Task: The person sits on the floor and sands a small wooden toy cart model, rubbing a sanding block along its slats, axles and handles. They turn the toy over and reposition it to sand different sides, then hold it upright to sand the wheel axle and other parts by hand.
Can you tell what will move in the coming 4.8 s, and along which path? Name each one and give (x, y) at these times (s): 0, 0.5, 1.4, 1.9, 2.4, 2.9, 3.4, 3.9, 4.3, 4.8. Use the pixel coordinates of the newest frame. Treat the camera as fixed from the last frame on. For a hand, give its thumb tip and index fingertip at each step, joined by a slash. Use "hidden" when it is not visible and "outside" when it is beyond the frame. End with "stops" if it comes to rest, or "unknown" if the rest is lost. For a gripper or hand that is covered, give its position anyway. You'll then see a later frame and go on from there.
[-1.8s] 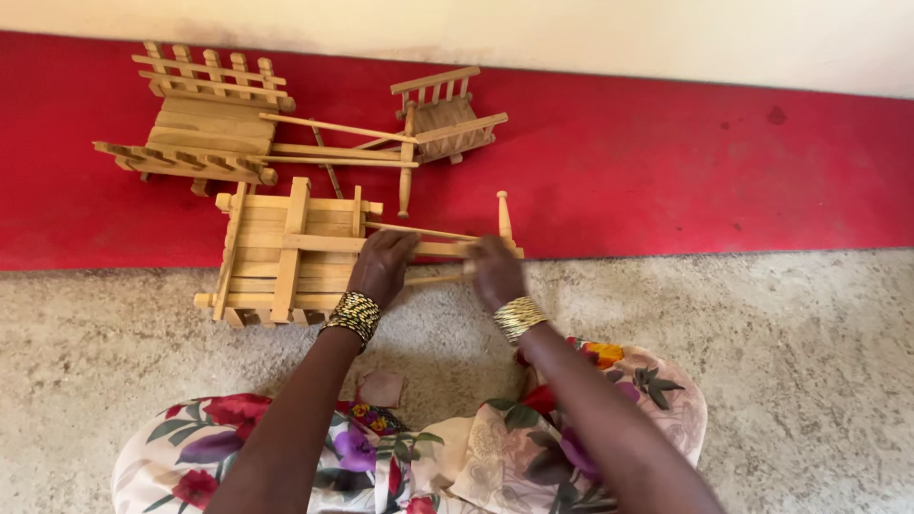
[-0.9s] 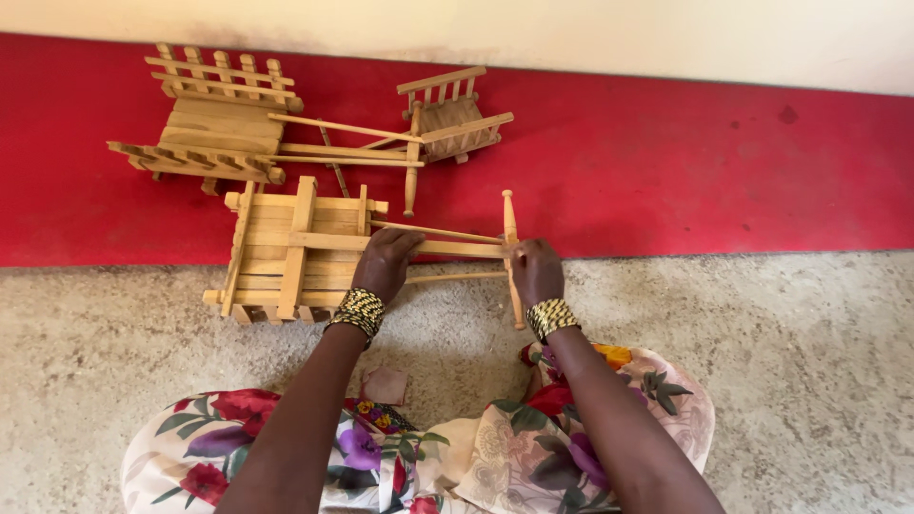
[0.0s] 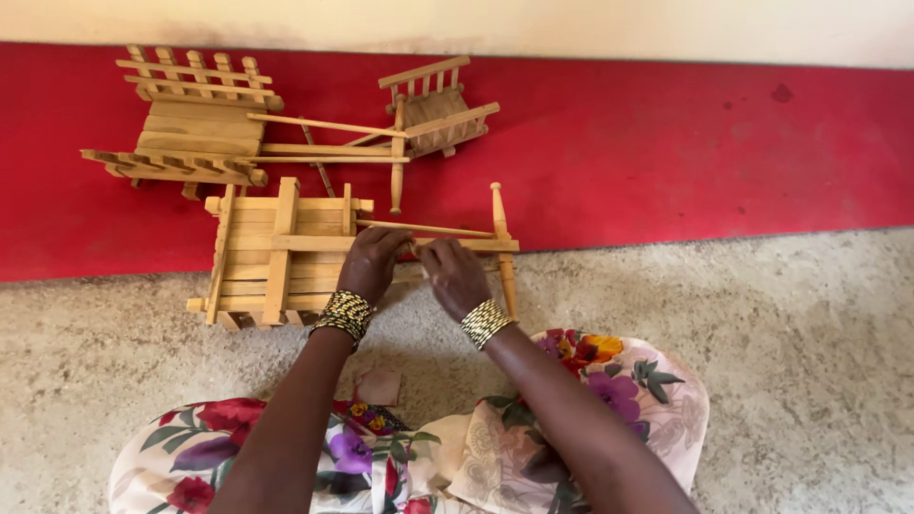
small piece of sandpaper: (418, 248) (506, 288) (502, 262) (538, 279) (511, 309) (501, 273) (499, 305) (519, 314) (533, 288) (418, 245)
right hand: (429, 257)/(424, 248) (506, 290)/(501, 299) (508, 277)/(501, 273) (535, 295)/(544, 289) (522, 313)/(528, 313) (511, 272)/(506, 263) (515, 317)/(518, 312) (530, 315)/(517, 319) (536, 278)/(523, 278) (431, 249)/(428, 242)

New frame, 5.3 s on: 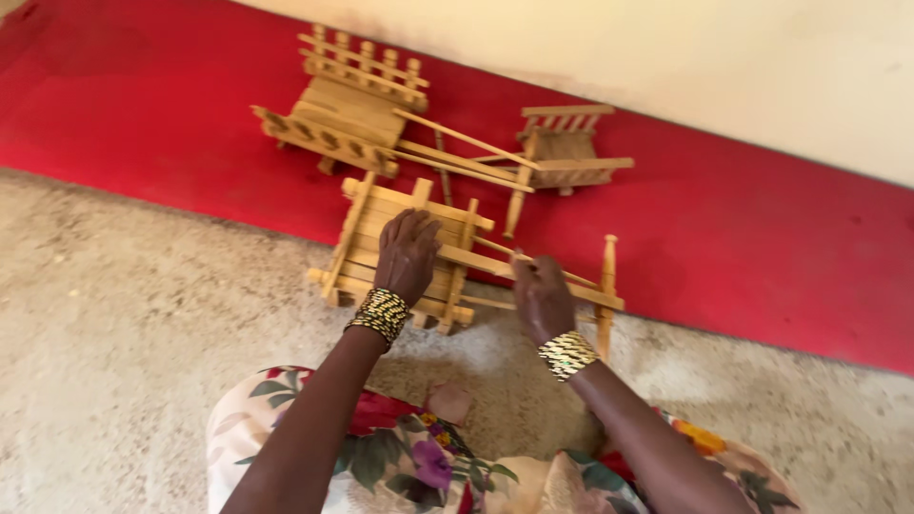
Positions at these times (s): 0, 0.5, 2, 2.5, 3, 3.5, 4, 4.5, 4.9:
small piece of sandpaper: (520, 261) (441, 207) (428, 252) (424, 270) (419, 291) (413, 314) (462, 284) (460, 292) (460, 294)
left hand: (434, 244)/(436, 222) (423, 239)/(414, 206) (416, 234)/(409, 198) (418, 233)/(414, 198) (417, 234)/(412, 198) (417, 245)/(424, 216) (446, 264)/(452, 256) (432, 276)/(449, 258) (435, 270)/(449, 258)
right hand: (517, 269)/(520, 262) (445, 207)/(432, 207) (414, 279)/(428, 253) (418, 284)/(416, 267) (410, 282)/(413, 272) (417, 332)/(422, 322) (477, 292)/(470, 282) (456, 302)/(461, 296) (461, 304)/(464, 302)

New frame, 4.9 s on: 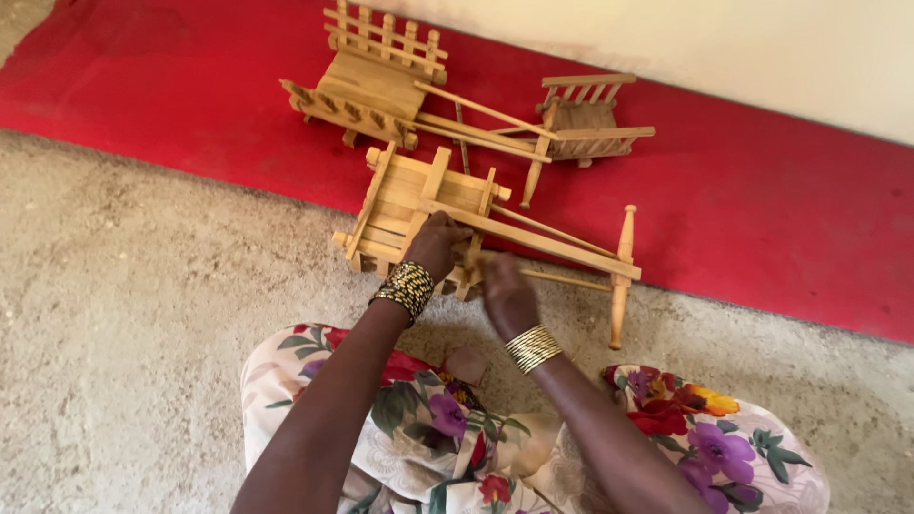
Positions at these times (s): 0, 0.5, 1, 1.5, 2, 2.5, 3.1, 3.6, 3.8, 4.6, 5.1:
small piece of sandpaper: (478, 266) (502, 271) (564, 282) (495, 276) (522, 276) (531, 277) (506, 259) (557, 263) (564, 243) (517, 216) (491, 197)
left hand: (455, 243)/(468, 232) (488, 257)/(498, 241) (478, 240)/(488, 237) (475, 241)/(487, 235) (478, 240)/(489, 234) (478, 240)/(489, 234) (494, 223)/(491, 228) (490, 226)/(491, 222) (485, 232)/(490, 226) (483, 206)/(485, 185) (486, 210)/(487, 187)
right hand: (479, 275)/(482, 274) (495, 280)/(497, 276) (570, 284)/(581, 274) (498, 277)/(496, 276) (530, 269)/(523, 275) (532, 276)/(531, 276) (509, 263)/(504, 251) (567, 255)/(570, 260) (571, 244)/(568, 248) (518, 216)/(516, 214) (491, 207)/(487, 203)

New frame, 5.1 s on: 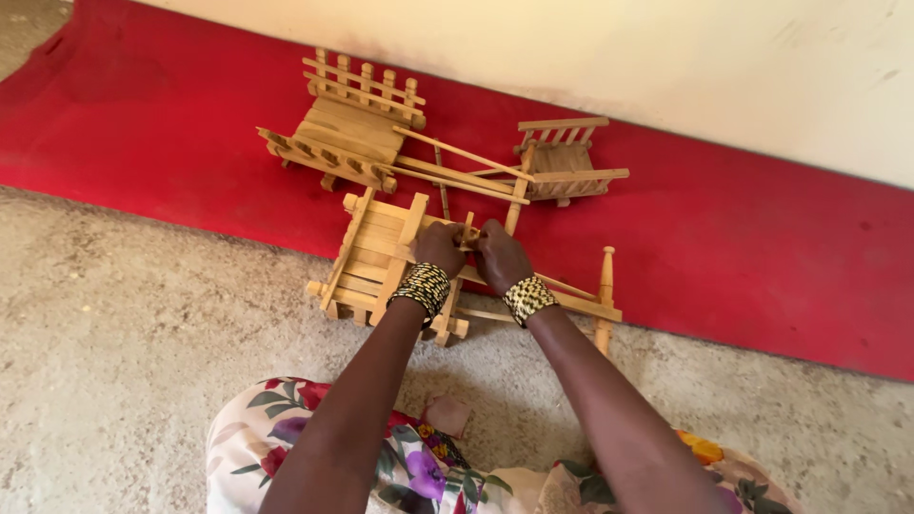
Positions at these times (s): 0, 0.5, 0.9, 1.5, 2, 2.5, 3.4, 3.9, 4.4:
small piece of sandpaper: (473, 236) (487, 242) (516, 266) (554, 283) (555, 296) (512, 288) (509, 279) (393, 247) (402, 242)
left hand: (469, 248)/(469, 226) (457, 241)/(472, 228) (455, 240)/(469, 226) (470, 251)/(470, 239) (492, 279)/(499, 268) (478, 268)/(491, 261) (435, 261)/(448, 243) (393, 260)/(382, 234) (418, 291)/(390, 238)
right hand: (473, 246)/(469, 242) (493, 246)/(483, 241) (520, 267)/(512, 271) (565, 277)/(552, 280) (559, 298)/(564, 295) (518, 285)/(517, 280) (516, 277)/(520, 282) (402, 252)/(400, 249) (406, 242)/(408, 243)

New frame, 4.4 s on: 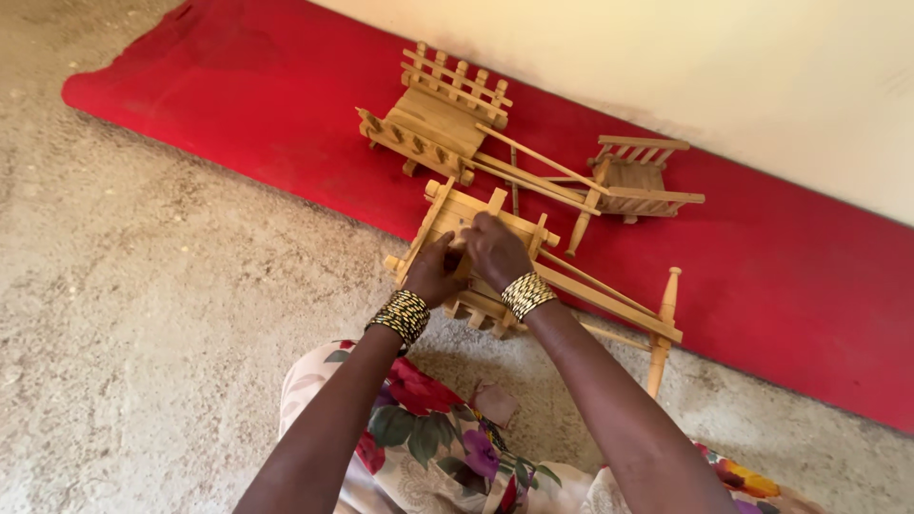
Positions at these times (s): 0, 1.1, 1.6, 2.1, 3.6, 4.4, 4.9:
small piece of sandpaper: (464, 233) (509, 199) (492, 182) (459, 209) (483, 269) (491, 319) (493, 317)
left hand: (470, 282)/(452, 228) (474, 279)/(471, 230) (475, 280)/(470, 234) (462, 260)/(447, 224) (463, 240)/(469, 236) (479, 249)/(482, 229) (480, 249)/(481, 229)
right hand: (468, 234)/(469, 235) (511, 187)/(505, 202) (498, 179)/(505, 200) (458, 240)/(461, 245) (488, 272)/(484, 250) (506, 322)/(495, 311) (501, 317)/(500, 309)

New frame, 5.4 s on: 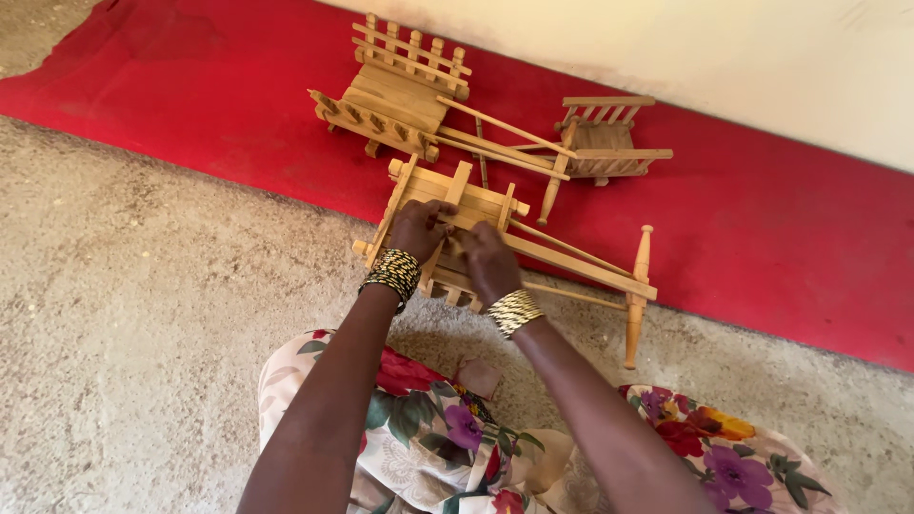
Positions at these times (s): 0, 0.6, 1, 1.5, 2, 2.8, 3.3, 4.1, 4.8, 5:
small piece of sandpaper: (458, 240) (453, 287) (467, 303) (479, 290) (522, 289) (597, 252) (494, 239) (504, 221) (588, 258) (533, 210)
left hand: (453, 225)/(456, 206) (455, 225)/(456, 208) (456, 224)/(455, 206) (453, 224)/(454, 203) (447, 227)/(448, 209) (485, 235)/(487, 222) (481, 231)/(484, 221) (482, 240)/(483, 226) stops
right hand: (464, 239)/(464, 238) (460, 289)/(458, 288) (469, 305)/(473, 298) (495, 287)/(474, 281) (536, 289)/(527, 280) (608, 270)/(598, 255) (507, 256)/(501, 241) (502, 229)/(497, 225) (590, 255)/(588, 259) (536, 211)/(530, 202)

